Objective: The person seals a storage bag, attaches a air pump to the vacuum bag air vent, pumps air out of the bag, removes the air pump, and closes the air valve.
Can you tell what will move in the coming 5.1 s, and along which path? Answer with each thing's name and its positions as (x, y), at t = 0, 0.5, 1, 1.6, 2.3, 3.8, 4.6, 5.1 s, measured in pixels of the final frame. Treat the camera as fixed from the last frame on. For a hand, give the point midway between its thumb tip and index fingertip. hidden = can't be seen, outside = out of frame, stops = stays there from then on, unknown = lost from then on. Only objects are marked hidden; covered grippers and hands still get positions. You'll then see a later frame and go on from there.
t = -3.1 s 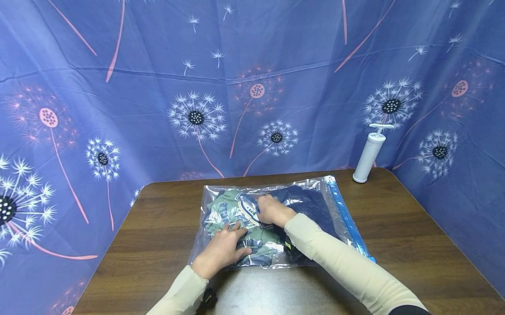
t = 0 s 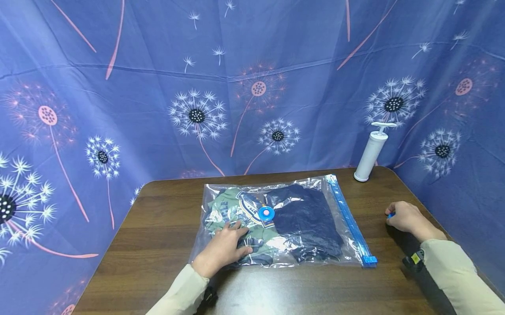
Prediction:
white hand air pump: (372, 153) (372, 153) (372, 153) (372, 153) (372, 154) (342, 173) (275, 192) (264, 188)

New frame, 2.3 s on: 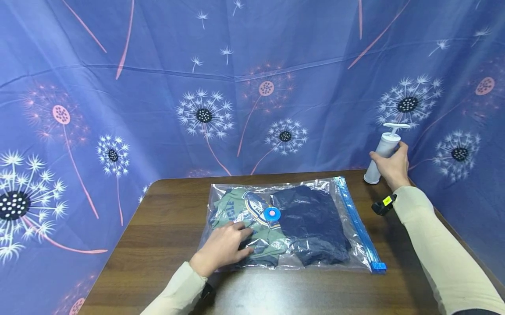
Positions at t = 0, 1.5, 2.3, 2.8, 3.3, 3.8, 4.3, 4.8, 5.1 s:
white hand air pump: (383, 156) (351, 176) (281, 194) (270, 190) stops
right hand: (396, 145) (360, 167) (286, 185) (272, 181) stops

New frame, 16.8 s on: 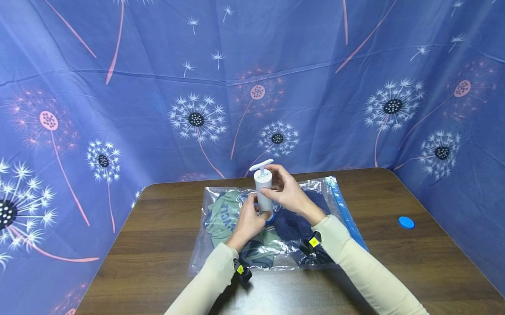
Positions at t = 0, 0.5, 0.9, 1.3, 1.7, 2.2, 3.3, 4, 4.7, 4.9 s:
left hand: (271, 205) (270, 205) (261, 215) (245, 243) (242, 251) (243, 253) (251, 240) (253, 245) (254, 242) (256, 229)

